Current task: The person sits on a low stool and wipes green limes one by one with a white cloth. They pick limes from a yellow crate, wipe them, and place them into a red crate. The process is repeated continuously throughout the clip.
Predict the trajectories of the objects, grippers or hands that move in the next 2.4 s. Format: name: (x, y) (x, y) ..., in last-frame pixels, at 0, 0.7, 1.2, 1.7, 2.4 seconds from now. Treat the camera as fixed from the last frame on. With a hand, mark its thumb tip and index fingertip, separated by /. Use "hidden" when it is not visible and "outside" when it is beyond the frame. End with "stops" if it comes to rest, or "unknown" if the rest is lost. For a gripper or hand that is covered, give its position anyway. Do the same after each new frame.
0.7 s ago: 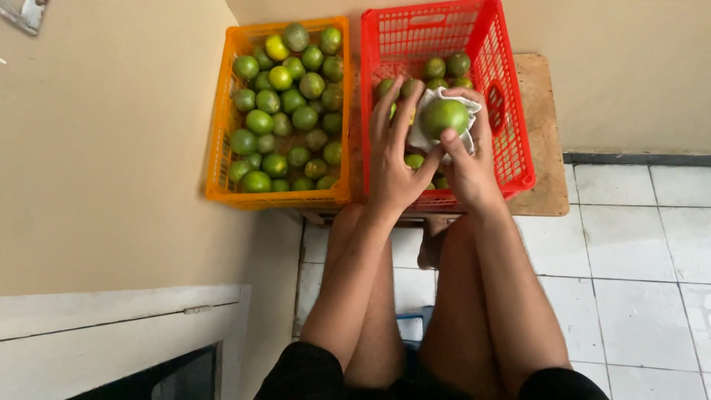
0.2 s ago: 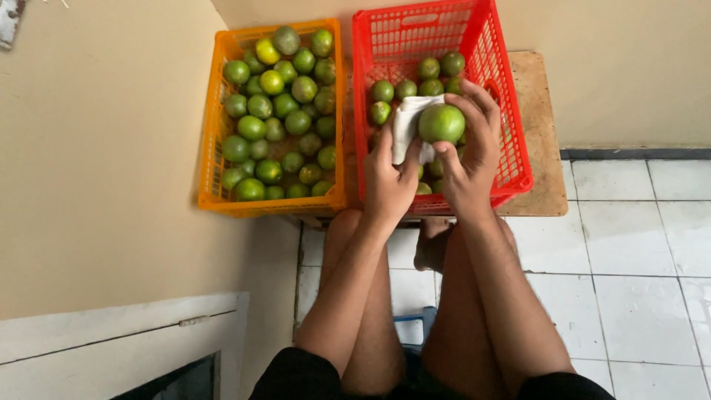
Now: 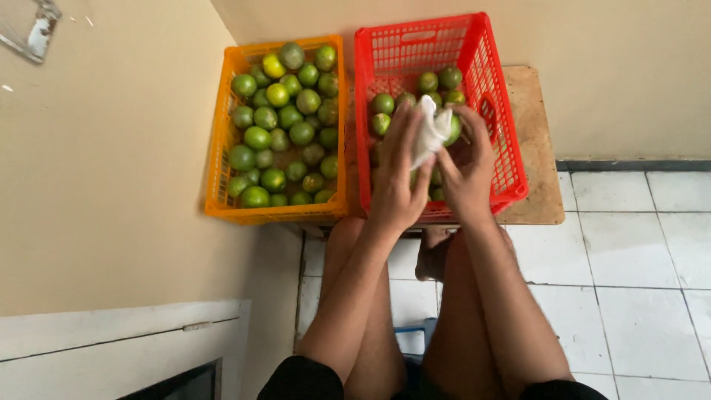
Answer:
white cloth: (430, 131) (437, 137) (440, 138) (434, 138) (439, 145)
left hand: (435, 154)/(418, 114) (434, 155)/(455, 128) (439, 156)/(460, 136) (437, 156)/(457, 138) (443, 163)/(464, 146)
right hand: (429, 143)/(453, 106) (417, 164)/(425, 127) (426, 159)/(448, 113) (422, 163)/(442, 112) (420, 169)/(435, 129)

